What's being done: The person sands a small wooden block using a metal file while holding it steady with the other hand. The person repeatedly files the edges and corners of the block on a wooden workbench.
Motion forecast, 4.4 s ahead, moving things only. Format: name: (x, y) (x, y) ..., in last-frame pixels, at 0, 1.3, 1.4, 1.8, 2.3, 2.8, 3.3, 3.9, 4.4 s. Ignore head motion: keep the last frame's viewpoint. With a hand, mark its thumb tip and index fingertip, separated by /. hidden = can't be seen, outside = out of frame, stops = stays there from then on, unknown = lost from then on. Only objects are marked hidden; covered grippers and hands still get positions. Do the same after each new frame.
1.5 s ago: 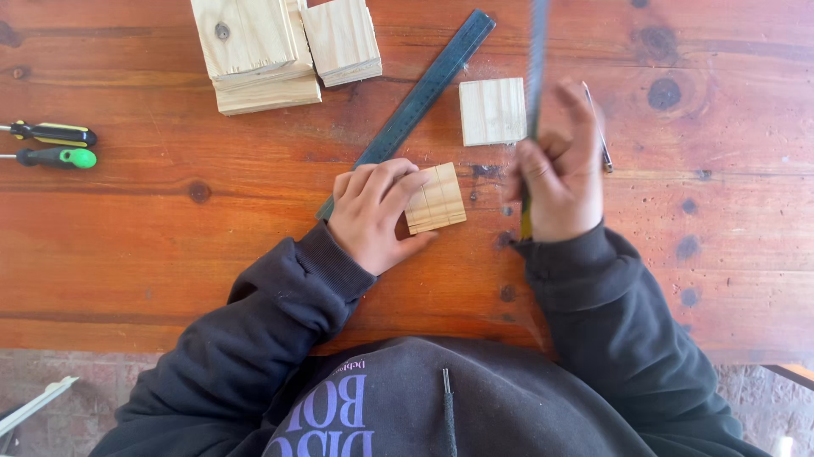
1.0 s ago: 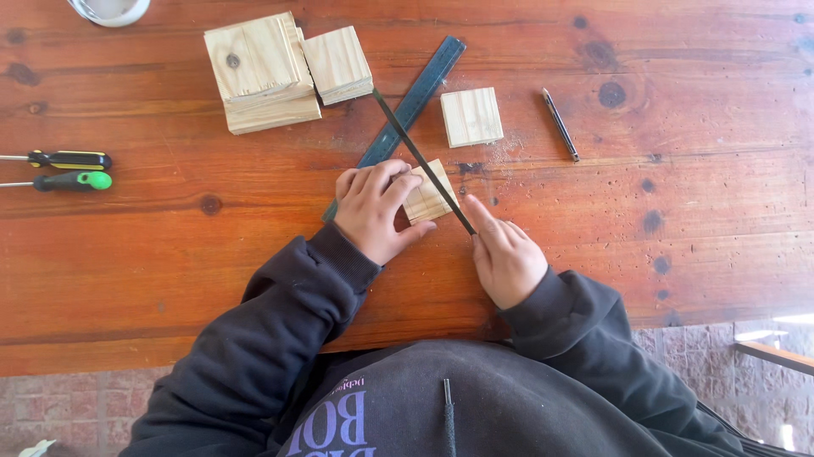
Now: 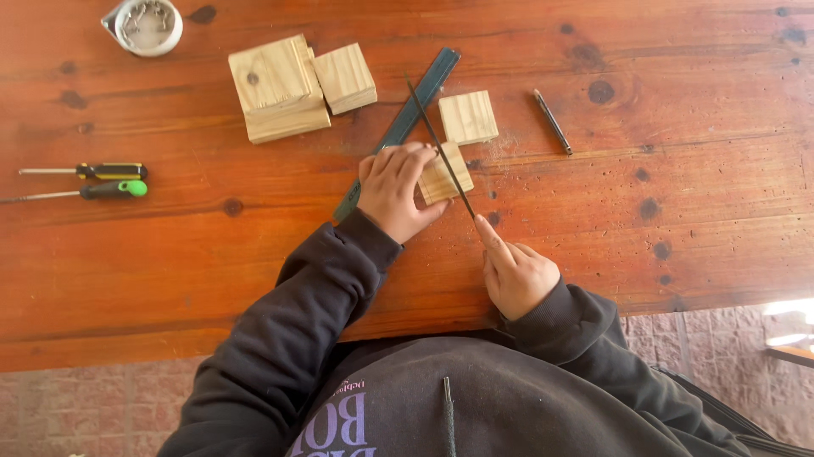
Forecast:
thin metal saw blade with yellow end: (444, 155) (468, 121) (467, 119) (472, 126) (471, 122) (467, 119) (457, 94) (459, 99) (466, 111)
small pencil-marked wooden block: (441, 174) (464, 142) (464, 143) (466, 144) stops
left hand: (441, 203)/(433, 157) (465, 177)/(453, 137) (465, 176)/(455, 136) (465, 175)/(454, 139) (464, 176)/(454, 139) (461, 176)/(452, 135) (462, 182)/(454, 119) stops
right hand: (492, 258)/(478, 219) (503, 221)/(493, 180) (501, 221)/(491, 181) (505, 232)/(493, 190) (501, 224)/(490, 181) (500, 211)/(489, 169) (489, 186)/(478, 147) (492, 193)/(483, 159) (502, 211)/(490, 174)

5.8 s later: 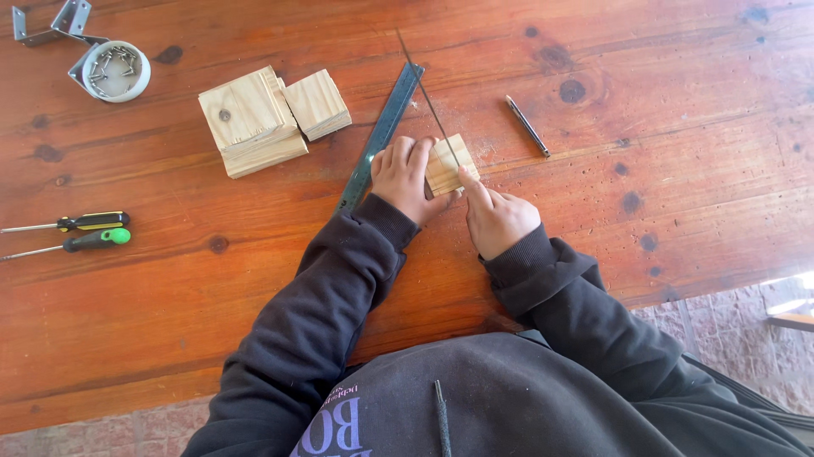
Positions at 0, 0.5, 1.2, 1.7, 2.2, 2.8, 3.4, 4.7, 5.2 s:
thin metal saw blade with yellow end: (438, 121) (433, 118) (436, 123) (437, 116) (441, 137) (473, 126) (478, 125) (434, 128) (439, 131)
small pencil-marked wooden block: (448, 165) (447, 167) (447, 164) (448, 163) (439, 154) (439, 159) (435, 137) (427, 153) (430, 153)
left hand: (449, 198)/(432, 143) (445, 202)/(432, 144) (449, 197)/(430, 144) (445, 198)/(429, 143) (436, 190)/(420, 137) (448, 193)/(430, 144) (425, 158)/(432, 148) (443, 180)/(412, 128) (444, 182)/(417, 129)
right hand: (474, 203)/(460, 169) (470, 197)/(457, 162) (482, 214)/(467, 184) (477, 210)/(465, 178) (482, 231)/(473, 199) (509, 212)/(500, 178) (503, 202)/(501, 170) (488, 224)/(472, 195) (490, 229)/(474, 199)

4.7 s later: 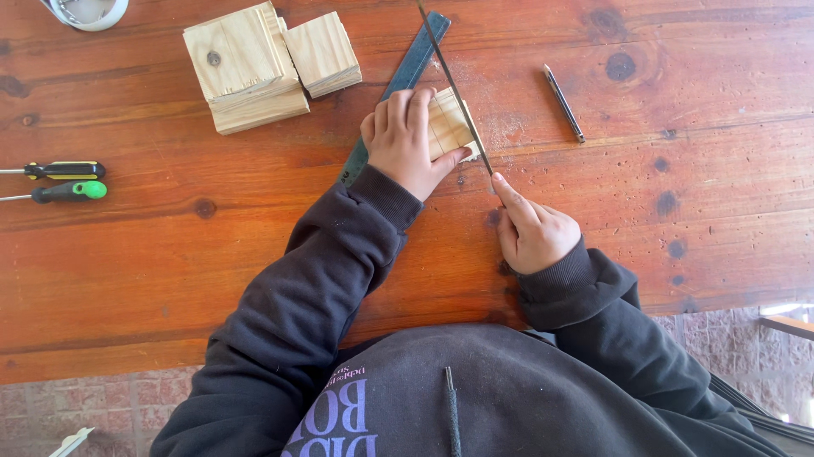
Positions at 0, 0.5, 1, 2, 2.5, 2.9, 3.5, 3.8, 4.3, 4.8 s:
thin metal saw blade with yellow end: (458, 96) (463, 101) (474, 105) (511, 104) (502, 109) (485, 106) (472, 102) (487, 101) stops
small pencil-marked wooden block: (446, 124) (449, 125) (451, 128) (455, 142) (451, 126) (446, 126) (448, 127) (429, 107) (458, 148) (450, 156)
small pale square wooden block: (467, 142) (467, 142) (467, 142) (467, 142) (467, 142) (467, 142) (467, 142) (467, 142) (462, 190) (462, 183)
left hand: (460, 157)/(432, 94) (461, 160)/(437, 95) (456, 171)/(440, 98) (426, 141)/(449, 126) (430, 136)/(444, 114) (437, 129)/(430, 98) (454, 165)/(434, 94) (436, 137)/(430, 79) (451, 176)/(472, 151) (459, 197)/(467, 124)
right hand: (506, 213)/(492, 179) (507, 219)/(495, 185) (513, 205)/(501, 171) (526, 198)/(533, 164) (521, 200)/(526, 165) (513, 200)/(512, 164) (515, 203)/(508, 169) (521, 200)/(516, 162) stops

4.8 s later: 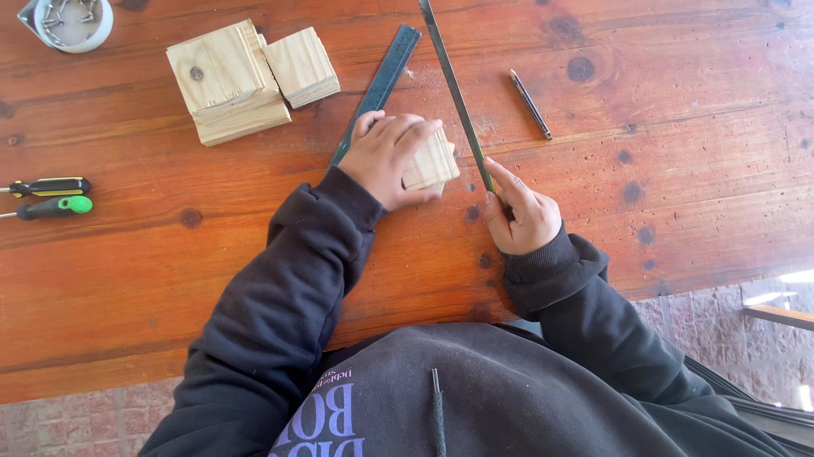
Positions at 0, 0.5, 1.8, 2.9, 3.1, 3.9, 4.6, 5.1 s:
thin metal saw blade with yellow end: (458, 99) (437, 96) (439, 85) (439, 93) (439, 99) (435, 96) (436, 95) (437, 103)
small pencil-marked wooden block: (426, 157) (428, 141) stops
left hand: (437, 197)/(440, 126) (442, 182)/(424, 111) (439, 179)/(422, 106) (438, 179)/(427, 111) (439, 181)/(422, 111) (438, 182)/(421, 119) stops
right hand: (494, 194)/(487, 160) (484, 201)/(473, 166) (485, 197)/(477, 163) (479, 200)/(472, 163) (476, 199)/(470, 167) (478, 201)/(467, 168) (470, 195)/(460, 150) (470, 194)/(458, 153)

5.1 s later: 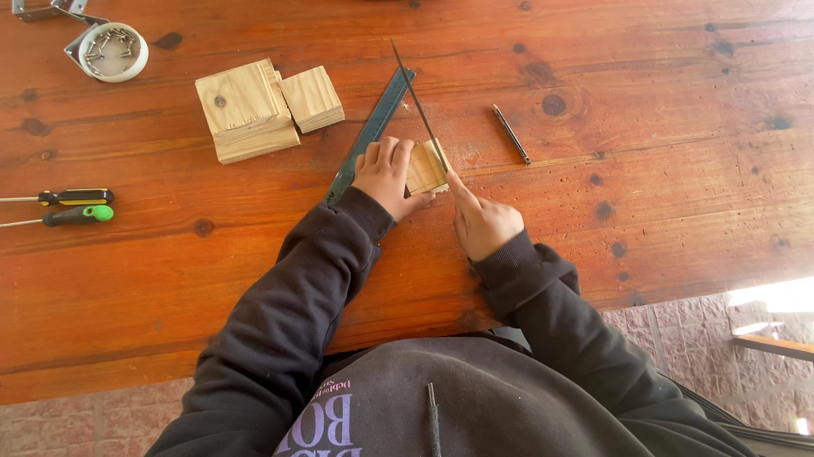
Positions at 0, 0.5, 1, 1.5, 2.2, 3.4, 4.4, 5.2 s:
thin metal saw blade with yellow end: (429, 128) (432, 136) (415, 111) (412, 105) (416, 113) (420, 121) (416, 116) (424, 131)
right hand: (458, 209)/(447, 171) (473, 229)/(459, 192) (452, 192)/(438, 157) (457, 196)/(443, 164) (457, 192)/(441, 161) (463, 208)/(447, 175) (459, 203)/(446, 170) (469, 222)/(455, 189)

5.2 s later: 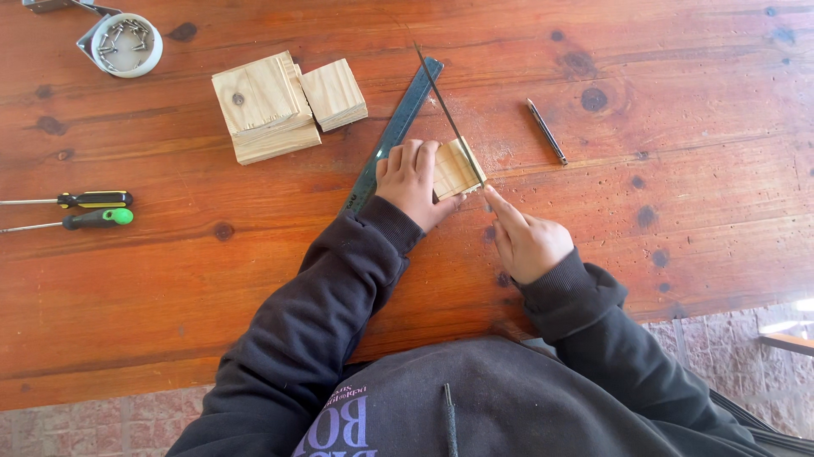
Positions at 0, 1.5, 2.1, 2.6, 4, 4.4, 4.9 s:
thin metal saw blade with yellow end: (454, 129) (457, 127) (461, 132) (462, 135) (437, 99) (433, 93) (449, 113)
right hand: (500, 227)/(485, 192) (498, 229)/(486, 194) (500, 235)/(489, 200) (505, 245)/(494, 209) (485, 194)/(471, 157) (480, 179)/(465, 144) (497, 212)/(483, 172)

